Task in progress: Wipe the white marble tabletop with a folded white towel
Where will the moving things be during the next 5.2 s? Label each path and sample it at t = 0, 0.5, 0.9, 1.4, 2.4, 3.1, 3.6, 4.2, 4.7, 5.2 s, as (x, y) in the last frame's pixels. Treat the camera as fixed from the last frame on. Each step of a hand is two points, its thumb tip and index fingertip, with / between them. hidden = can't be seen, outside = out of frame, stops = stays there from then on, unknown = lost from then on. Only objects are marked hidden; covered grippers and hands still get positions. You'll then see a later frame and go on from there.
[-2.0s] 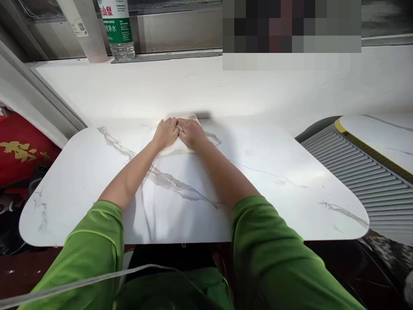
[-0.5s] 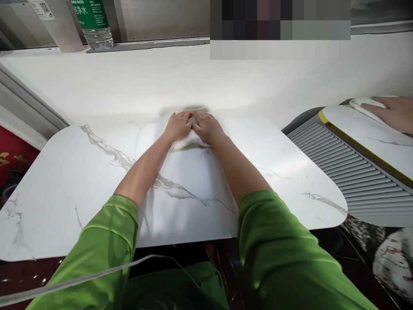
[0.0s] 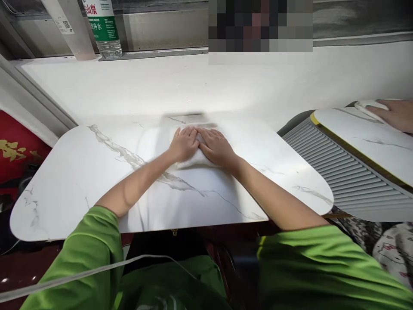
folded white towel: (196, 146) (218, 183) (206, 134) (225, 159) (251, 136) (245, 142) (230, 184) (205, 130) (201, 150) (190, 181)
left hand: (196, 139)/(197, 131) (222, 178)/(224, 162) (206, 126)/(207, 119) (228, 155)/(225, 142) (251, 130)/(249, 122) (245, 134)/(245, 126) (233, 180)/(233, 163) (205, 122)/(207, 115) (203, 144)/(204, 135) (188, 171)/(192, 159)
right hand: (199, 142)/(193, 130) (226, 180)/(218, 159) (210, 129)/(204, 118) (229, 157)/(222, 141) (256, 131)/(245, 121) (249, 136)/(242, 125) (239, 180)/(228, 161) (210, 123)/(204, 115) (207, 145)/(202, 134) (192, 175)/(186, 161)

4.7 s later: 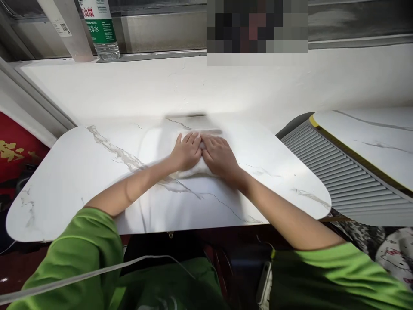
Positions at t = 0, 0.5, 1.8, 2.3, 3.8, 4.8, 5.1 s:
folded white towel: (199, 152) (187, 184) (159, 201) (148, 139) (122, 143) (59, 200) (74, 166)
left hand: (200, 147)/(201, 137) (185, 174)/(189, 161) (158, 194)/(164, 177) (145, 134)/(151, 128) (118, 138)/(127, 131) (53, 192)/(67, 175) (70, 158)/(78, 150)
right hand: (204, 148)/(200, 136) (189, 178)/(182, 163) (161, 196)/(157, 174) (149, 135)/(147, 126) (123, 139)/(122, 130) (53, 197)/(58, 174) (71, 162)/(73, 147)

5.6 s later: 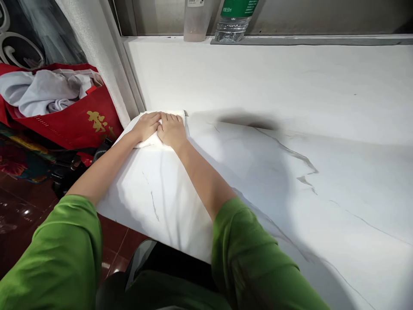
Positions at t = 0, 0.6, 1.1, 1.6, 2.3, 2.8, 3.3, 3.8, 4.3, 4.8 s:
folded white towel: (160, 130) (172, 206) (190, 139) (199, 146) (229, 178) (237, 145) (266, 231) (276, 169) (279, 158) (322, 262)
left hand: (158, 122)/(165, 118) (174, 200)/(179, 179) (190, 132)/(196, 126) (198, 139)/(205, 133) (231, 168)/(235, 160) (237, 135)/(243, 132) (269, 223)/(272, 199) (281, 160)/(282, 149) (281, 150)/(286, 140) (329, 261)/(331, 229)
right hand: (161, 124)/(161, 114) (176, 205)/(175, 177) (195, 135)/(192, 120) (203, 142)/(199, 127) (238, 174)/(228, 153) (245, 141)/(238, 126) (278, 230)/(267, 196) (290, 163)/(274, 146) (289, 154)/(281, 136) (349, 269)/(332, 226)

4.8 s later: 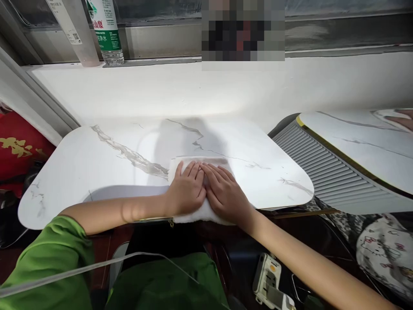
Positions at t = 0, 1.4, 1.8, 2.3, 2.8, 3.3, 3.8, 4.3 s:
folded white towel: (201, 189) (267, 175) (245, 145) (230, 127) (224, 159) (214, 166) (198, 135) (185, 172)
left hand: (202, 187)/(204, 170) (267, 172)/(264, 158) (246, 138)/(245, 130) (230, 121)/(234, 116) (227, 152)/(229, 143) (214, 161)/(217, 150) (197, 128)/(201, 123) (185, 167)/(189, 155)
right hand: (207, 186)/(197, 167) (272, 173)/(256, 155) (250, 140)/(240, 128) (235, 119)/(227, 113) (230, 154)/(223, 140) (218, 162)/(211, 148) (201, 128)/(195, 123) (190, 168)/(185, 153)

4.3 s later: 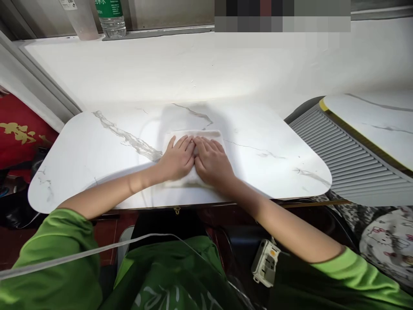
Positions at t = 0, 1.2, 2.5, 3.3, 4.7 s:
folded white towel: (192, 159) (164, 130) (139, 127) (109, 147) (71, 179)
left hand: (192, 155)/(197, 142) (161, 126)/(167, 118) (134, 122)/(140, 114) (105, 141)/(111, 131) (63, 169)/(75, 156)
right hand: (197, 155)/(192, 139) (165, 126)/(163, 116) (138, 124)/(138, 113) (109, 143)/(108, 130) (64, 175)/(69, 153)

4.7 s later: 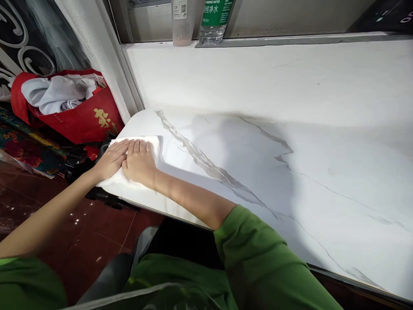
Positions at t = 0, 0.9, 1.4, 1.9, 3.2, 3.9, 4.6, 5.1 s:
folded white towel: (128, 164) (166, 143) (171, 177) (200, 122) (233, 143) (244, 154) (265, 159) (267, 134)
left hand: (125, 153)/(134, 143) (163, 137)/(170, 128) (167, 169)/(176, 154) (199, 116)/(205, 112) (234, 135)/(238, 131) (247, 145)/(249, 135) (267, 149)/(269, 139) (272, 124)/(272, 118)
right hand: (125, 159)/(132, 140) (167, 140)/(169, 127) (171, 173)/(172, 152) (202, 119)/(200, 109) (238, 139)/(231, 127) (250, 148)/(245, 133) (272, 153)/(263, 138) (274, 128)/(268, 117)

